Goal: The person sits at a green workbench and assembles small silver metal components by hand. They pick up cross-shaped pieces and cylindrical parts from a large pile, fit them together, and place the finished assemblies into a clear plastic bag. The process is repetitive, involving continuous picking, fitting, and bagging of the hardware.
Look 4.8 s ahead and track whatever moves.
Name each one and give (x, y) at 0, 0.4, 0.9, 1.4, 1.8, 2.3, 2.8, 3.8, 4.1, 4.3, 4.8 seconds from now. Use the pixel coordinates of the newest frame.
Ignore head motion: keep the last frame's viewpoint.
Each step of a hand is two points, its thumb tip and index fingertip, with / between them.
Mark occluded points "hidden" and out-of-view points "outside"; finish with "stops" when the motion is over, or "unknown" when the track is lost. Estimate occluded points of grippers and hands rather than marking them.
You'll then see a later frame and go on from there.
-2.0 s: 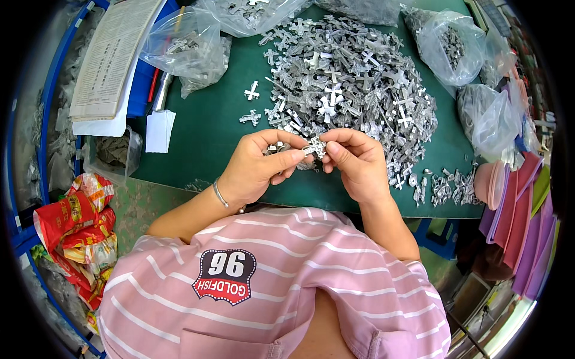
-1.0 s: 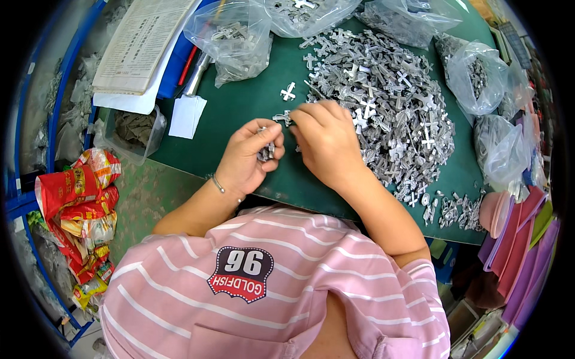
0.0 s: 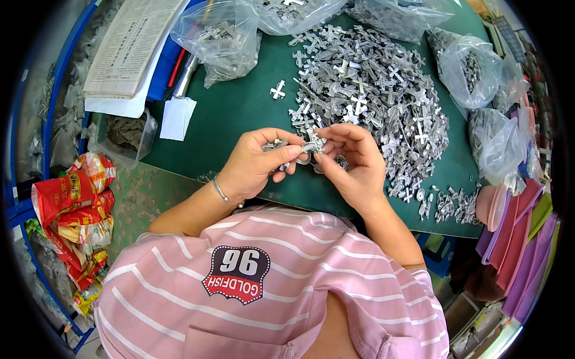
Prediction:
bunch of silver metal crosses: (277, 151) (222, 99) (245, 95) (280, 132) (292, 150) (301, 161) (302, 168) (306, 157) (306, 157) (305, 157) (273, 121)
silver metal cross: (314, 144) (274, 75) hidden hidden hidden hidden hidden hidden hidden hidden hidden
silver metal cross: hidden hidden hidden (298, 126) (328, 140) (337, 143) hidden hidden hidden hidden hidden
silver metal cross: hidden hidden hidden hidden hidden hidden hidden (345, 148) (345, 149) (345, 150) (324, 126)
left hand: (296, 147)/(300, 144) (253, 92)/(250, 86) (269, 89)/(270, 81) (290, 129)/(290, 122) (309, 138)/(312, 142) (315, 137)/(323, 143) (320, 142)/(324, 145) (325, 148)/(332, 144) (325, 147)/(331, 144) (326, 147)/(331, 145) (297, 116)/(302, 111)
right hand: (319, 154)/(330, 128) (332, 150)/(342, 128) (309, 136)/(308, 129) (310, 136)/(308, 123) (344, 143)/(344, 131) (350, 153)/(348, 144) (363, 92)/(366, 83) (361, 147)/(352, 140) (363, 145)/(352, 141) (361, 147)/(353, 142) (369, 136)/(371, 129)

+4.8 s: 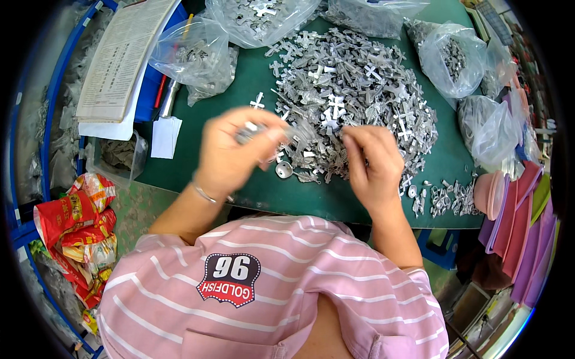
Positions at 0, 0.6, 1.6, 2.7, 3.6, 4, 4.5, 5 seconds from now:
bunch of silver metal crosses: (249, 134) (268, 135) (285, 163) (280, 157) (279, 172) (246, 166) (265, 160) (270, 145)
silver metal cross: hidden hidden (329, 154) (318, 148) hidden hidden hidden hidden
silver metal cross: (258, 101) (258, 101) (258, 101) (258, 101) (258, 101) (274, 117) (295, 139) hidden
left hand: (272, 127)/(276, 121) (290, 132)/(292, 124) (307, 156)/(315, 153) (303, 155)/(307, 149) (287, 143)/(297, 150) (255, 139)/(258, 144) (277, 145)/(286, 143) (274, 117)/(287, 121)
right hand: (348, 139)/(349, 132) (337, 117)/(337, 104) (342, 157)/(355, 140) (325, 158)/(333, 152) (299, 173)/(301, 164) (259, 113)/(259, 109) (308, 132)/(300, 127) (309, 150)/(296, 136)

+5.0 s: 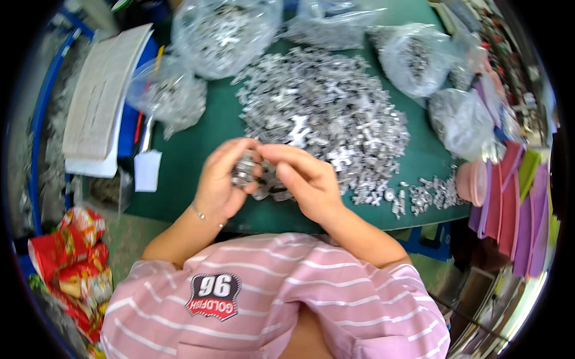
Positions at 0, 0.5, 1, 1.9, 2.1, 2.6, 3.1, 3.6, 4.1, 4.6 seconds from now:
bunch of silver metal crosses: (243, 171) (420, 68) hidden hidden hidden hidden hidden hidden hidden hidden
silver metal cross: hidden hidden hidden (301, 174) (274, 169) (272, 179) (265, 189) stops
silver metal cross: hidden hidden hidden hidden hidden (331, 163) (278, 183) (281, 180) (282, 184) (280, 186)
silver metal cross: hidden hidden (301, 123) (301, 123) (301, 123) (301, 123) (299, 122) (302, 122) (276, 176) (273, 178)
left hand: (244, 143)/(257, 146) (279, 145)/(280, 127) (265, 182)/(270, 160) (274, 143)/(314, 158) (263, 146)/(293, 160) (246, 131)/(311, 148) (267, 162)/(291, 168) (268, 159)/(293, 162) (270, 160)/(295, 163) (270, 163)/(294, 165)
right hand: (278, 172)/(266, 160) (435, 69)/(418, 55) (339, 161)/(346, 153) (335, 160)/(337, 150) (337, 161)/(336, 151) (345, 156)/(340, 149) (305, 152)/(303, 138) (314, 131)/(313, 125) (305, 154)/(307, 151) (305, 134)/(304, 130)

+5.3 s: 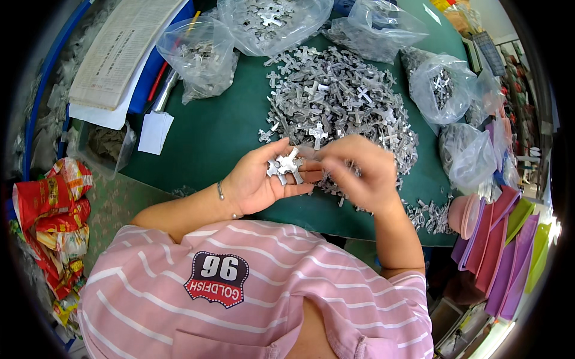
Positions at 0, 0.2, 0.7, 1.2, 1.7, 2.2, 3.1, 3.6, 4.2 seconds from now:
silver metal cross: (276, 170) (272, 185) (274, 184) (270, 186) (273, 184) (275, 185) (266, 189) (264, 198) (277, 104)
silver metal cross: (295, 171) (286, 180) (288, 180) hidden hidden hidden hidden hidden hidden
silver metal cross: hidden hidden (326, 150) (278, 179) (280, 177) (280, 178) hidden hidden hidden
silver metal cross: hidden hidden hidden hidden (347, 122) (311, 154) (273, 177) hidden hidden
silver metal cross: hidden hidden hidden hidden hidden hidden (292, 160) (274, 193) hidden
left hand: (288, 142)/(314, 152) (284, 153)/(302, 161) (290, 152)/(308, 161) (287, 158)/(302, 165) (290, 157)/(304, 164) (288, 151)/(304, 162) (280, 154)/(297, 166) (284, 174)/(290, 185) (280, 68)/(300, 76)
right hand: (327, 163)/(326, 156) (322, 145)/(323, 134) (340, 140)/(336, 135) (311, 121)/(310, 111) (353, 129)/(352, 119) (333, 170)/(332, 161) (310, 156)/(308, 150) (293, 147)/(290, 137) (356, 181)/(356, 176)

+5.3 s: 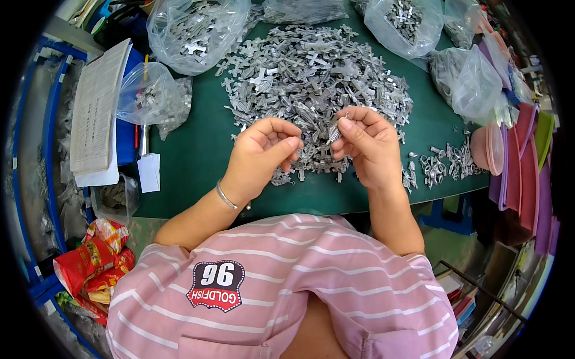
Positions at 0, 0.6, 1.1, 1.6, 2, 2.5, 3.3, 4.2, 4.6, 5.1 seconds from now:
silver metal leaf: (335, 132) (371, 84) hidden hidden hidden hidden hidden hidden hidden hidden
silver metal leaf: hidden hidden (308, 119) (304, 134) (312, 151) (277, 145) hidden hidden hidden hidden
silver metal leaf: hidden hidden hidden hidden hidden hidden (346, 153) (308, 152) (311, 162) (319, 154)
silver metal leaf: hidden hidden hidden hidden hidden hidden hidden (280, 178) (284, 171) (261, 181)
left hand: (295, 137)/(296, 128) (303, 126)/(301, 113) (286, 123)/(287, 113) (285, 120)/(286, 113) (292, 153)/(295, 143) (263, 144)/(263, 134) (243, 143)/(252, 143) (268, 184)/(264, 180) (274, 182)/(278, 168) (246, 147)/(280, 140)
right hand: (344, 120)/(339, 115) (380, 64)/(369, 63) outside (326, 137)/(322, 126) (331, 149)/(326, 139) (319, 166)/(310, 158) (342, 169)/(337, 142) (315, 156)/(311, 154) (317, 158)/(311, 152) (327, 152)/(308, 138)

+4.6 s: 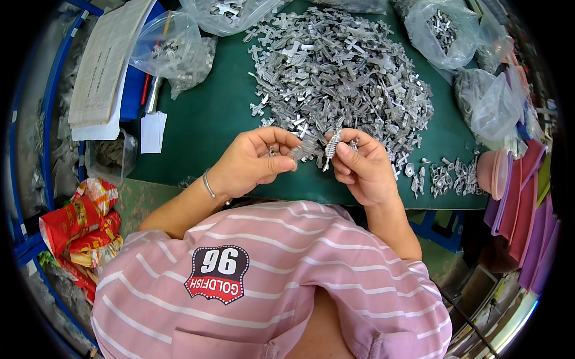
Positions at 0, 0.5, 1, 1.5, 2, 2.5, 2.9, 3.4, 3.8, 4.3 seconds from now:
silver metal leaf: (332, 147) (343, 141) (298, 128) (325, 121) outside (318, 55) (280, 106) (252, 111) (217, 107) (200, 120)
silver metal leaf: (303, 151) (278, 158) (290, 158) (288, 151) (272, 141) (278, 130) (282, 136) (273, 125) (230, 115) hidden
left hand: (291, 161)/(297, 147) (270, 118)/(304, 119) (255, 96)/(315, 108) (273, 108)/(312, 108) (244, 97)/(290, 93) (237, 82)/(292, 75) (237, 82)/(297, 76) (229, 85)/(275, 70) (204, 90)/(226, 79) (200, 101)/(205, 106)
right hand: (340, 144)/(334, 137) (352, 140)/(334, 122) (315, 133)/(309, 110) (338, 115)/(337, 110) outside (386, 34)/(319, 22) (310, 108)/(302, 95) (283, 139)/(285, 124) (270, 106)/(268, 99) (273, 112)/(266, 106)

